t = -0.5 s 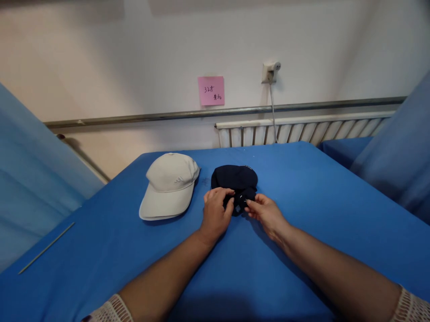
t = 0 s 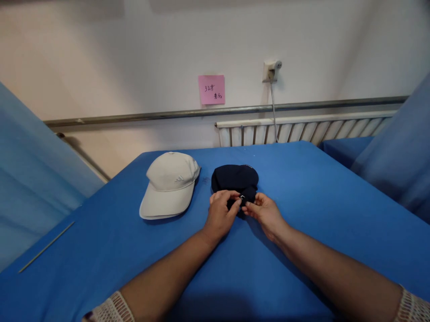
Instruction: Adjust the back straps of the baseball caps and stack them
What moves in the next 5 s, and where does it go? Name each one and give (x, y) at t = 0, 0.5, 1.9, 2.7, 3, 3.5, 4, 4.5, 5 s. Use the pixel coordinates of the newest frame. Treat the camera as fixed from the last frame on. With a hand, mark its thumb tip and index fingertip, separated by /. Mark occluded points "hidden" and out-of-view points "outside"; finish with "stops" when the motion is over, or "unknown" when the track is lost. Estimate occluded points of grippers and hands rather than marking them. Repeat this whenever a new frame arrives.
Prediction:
left hand: (239, 201)/(240, 196) (241, 203)/(240, 205) (237, 201)/(236, 204) (240, 205)/(245, 196) (237, 201)/(241, 197) (242, 206)/(248, 203) (223, 192)/(225, 188) stops
right hand: (242, 201)/(249, 199) (245, 200)/(252, 197) (242, 202)/(248, 198) (250, 197)/(255, 196) (248, 198)/(251, 205) (249, 197)/(254, 199) (251, 195)/(251, 189) (248, 211)/(243, 198) (248, 213)/(245, 201)

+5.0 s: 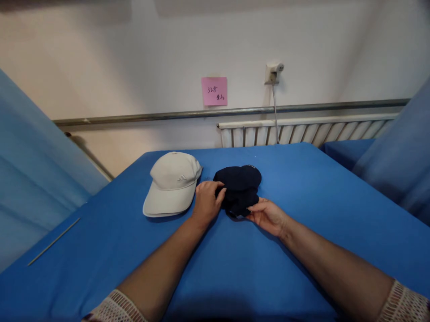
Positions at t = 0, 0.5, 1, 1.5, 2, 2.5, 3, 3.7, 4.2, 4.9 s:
dark navy baseball cap: (239, 188) (239, 198) (241, 197) (245, 198) (245, 199) (242, 193) (250, 198) (250, 198) (254, 206) (253, 206)
left hand: (224, 189)/(224, 186) (232, 188)/(231, 186) (234, 217)/(226, 211) (244, 226)/(234, 210) (241, 218)/(238, 206) (239, 214)/(237, 206) (231, 208)/(233, 194) (232, 213)/(234, 201) (229, 196)/(230, 191) (237, 193)/(237, 197)
right hand: (249, 212)/(245, 200) (249, 199)/(250, 193) (258, 192)/(257, 195) (262, 190)/(262, 186) (255, 190)/(255, 189) (245, 199)/(240, 195) (262, 187)/(263, 187) (258, 189)/(259, 190) (267, 188)/(264, 187) (264, 192)/(261, 190)

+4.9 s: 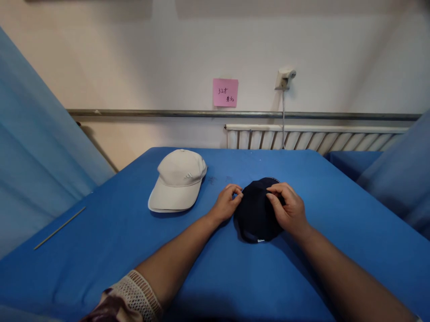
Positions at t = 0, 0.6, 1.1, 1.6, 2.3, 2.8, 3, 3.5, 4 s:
dark navy baseball cap: (259, 208) (260, 211) (260, 210) (258, 207) (268, 210) (247, 198) (246, 188) (251, 179) (253, 174)
left hand: (242, 195)/(242, 198) (242, 205)/(241, 198) (241, 208)/(241, 200) (237, 201)/(233, 197) (268, 203)/(264, 192) (249, 174)/(254, 173) (238, 163)/(244, 162) (236, 158)/(242, 156) (241, 148)/(245, 148)
right hand: (271, 195)/(268, 193) (271, 195)/(268, 192) (271, 195)/(268, 193) (273, 193)/(272, 191) (291, 178)/(289, 178) (281, 183)/(282, 188) (278, 185)/(281, 191) (279, 187)/(280, 188) (278, 186)/(280, 187)

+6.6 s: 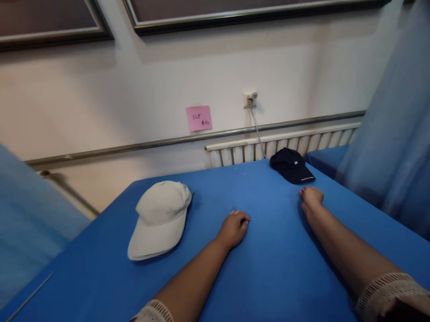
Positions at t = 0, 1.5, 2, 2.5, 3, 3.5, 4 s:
beige baseball cap: (161, 215) (168, 207) (240, 227) (230, 204) (226, 207) (224, 207) (217, 205)
left hand: (247, 223)/(251, 223) (175, 226)/(171, 238) (215, 190)/(215, 193) (211, 202)/(207, 198) (229, 238)/(234, 236) (236, 245)/(240, 239) (227, 229)/(226, 229)
right hand: (302, 187)/(305, 186) (239, 222)/(239, 219) (274, 196)/(276, 197) (261, 204)/(260, 202) (248, 223)/(247, 219) (247, 220)/(245, 216) (246, 210)/(247, 202)

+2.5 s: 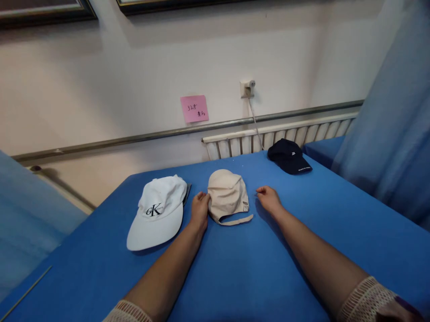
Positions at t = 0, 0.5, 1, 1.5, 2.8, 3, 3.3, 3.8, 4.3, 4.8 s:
beige baseball cap: (228, 194) (227, 194) (226, 195) (222, 188) (218, 197) stops
left hand: (209, 193)/(204, 190) (227, 228)/(232, 226) (234, 234)/(238, 228) (225, 218)/(224, 219) (225, 220)/(224, 231) (225, 221)/(222, 231) (223, 224)/(224, 226) (225, 218)/(229, 217) (228, 220)/(225, 220) (226, 221)/(228, 223)
right hand: (258, 195)/(257, 192) (246, 213)/(245, 209) (244, 211)/(243, 206) (243, 200)/(245, 192) (235, 219)/(232, 212) (234, 221)/(231, 214) (236, 217)/(232, 210) (235, 218)/(232, 213) (233, 222)/(230, 216) (232, 224)/(228, 219)

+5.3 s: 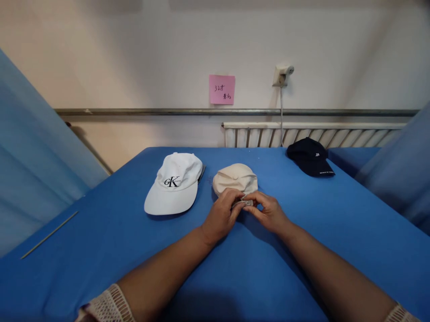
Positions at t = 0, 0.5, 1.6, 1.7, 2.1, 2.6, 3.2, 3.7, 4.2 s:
left hand: (243, 204)/(245, 198) (238, 200)/(238, 202) (243, 207)/(242, 204) (246, 212)/(247, 202) (244, 211)/(242, 207) (242, 214)/(240, 208) (242, 208)/(240, 205) (245, 207)/(241, 201) (242, 209)/(241, 204)
right hand: (245, 208)/(243, 202) (248, 204)/(247, 199) (246, 206)/(244, 201) (244, 206)/(244, 200) (243, 206)/(246, 208) (246, 203)/(251, 206) (248, 196)/(248, 203) (246, 201)/(247, 198) (241, 204)/(245, 201)

